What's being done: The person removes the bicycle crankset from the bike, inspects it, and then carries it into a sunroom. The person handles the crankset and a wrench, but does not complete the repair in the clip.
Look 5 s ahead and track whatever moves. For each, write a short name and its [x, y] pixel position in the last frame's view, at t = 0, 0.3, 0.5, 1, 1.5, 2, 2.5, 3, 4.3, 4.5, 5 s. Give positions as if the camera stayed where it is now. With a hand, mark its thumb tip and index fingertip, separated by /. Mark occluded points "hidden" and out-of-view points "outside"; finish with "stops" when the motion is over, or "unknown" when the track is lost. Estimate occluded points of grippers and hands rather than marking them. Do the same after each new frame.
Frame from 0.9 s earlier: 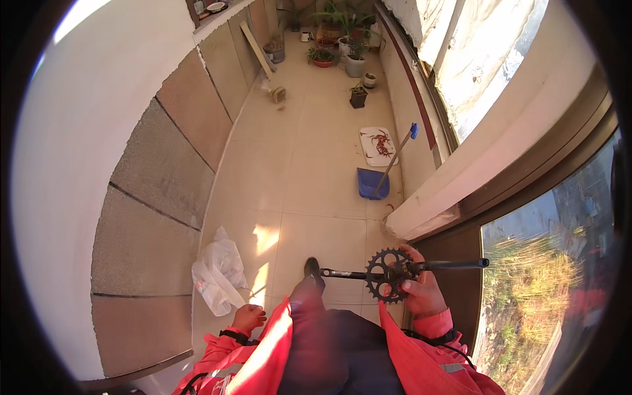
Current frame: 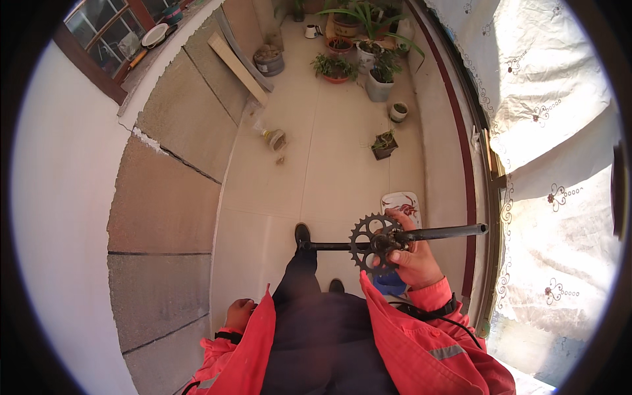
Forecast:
black bicycle crankset: [383, 242] [375, 128] [375, 84] [374, 19] outside outside outside outside outside [315, 1] [315, 9]
left hand: [251, 300]/[251, 300] [247, 206]/[248, 210] [245, 152]/[246, 158] [268, 91]/[266, 99] [268, 51]/[267, 57] [271, 30]/[269, 36] [282, 19]/[281, 24] [289, 11]/[288, 14] [291, 17]/[291, 19] [295, 22]/[296, 23] [304, 30]/[305, 30]
right hand: [393, 257]/[388, 214] [383, 127]/[382, 115] [382, 78]/[386, 77] [378, 12]/[380, 18] outside outside outside outside outside outside/[322, 5] [315, 4]/[322, 13]

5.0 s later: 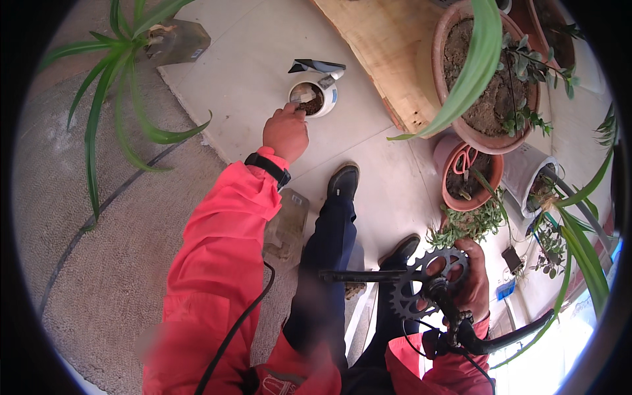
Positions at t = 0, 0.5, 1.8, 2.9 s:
black bicycle crankset: [434, 286] [434, 265] [436, 254] [439, 271]
small pale flat scrap: [304, 95] [304, 95] hidden [298, 116]
left hand: [303, 124]/[300, 116] [314, 114]/[300, 108] [309, 100]/[306, 95] [294, 117]/[296, 108]
right hand: [443, 327]/[458, 237] [443, 302]/[458, 216] [449, 285]/[459, 206] [453, 310]/[460, 221]

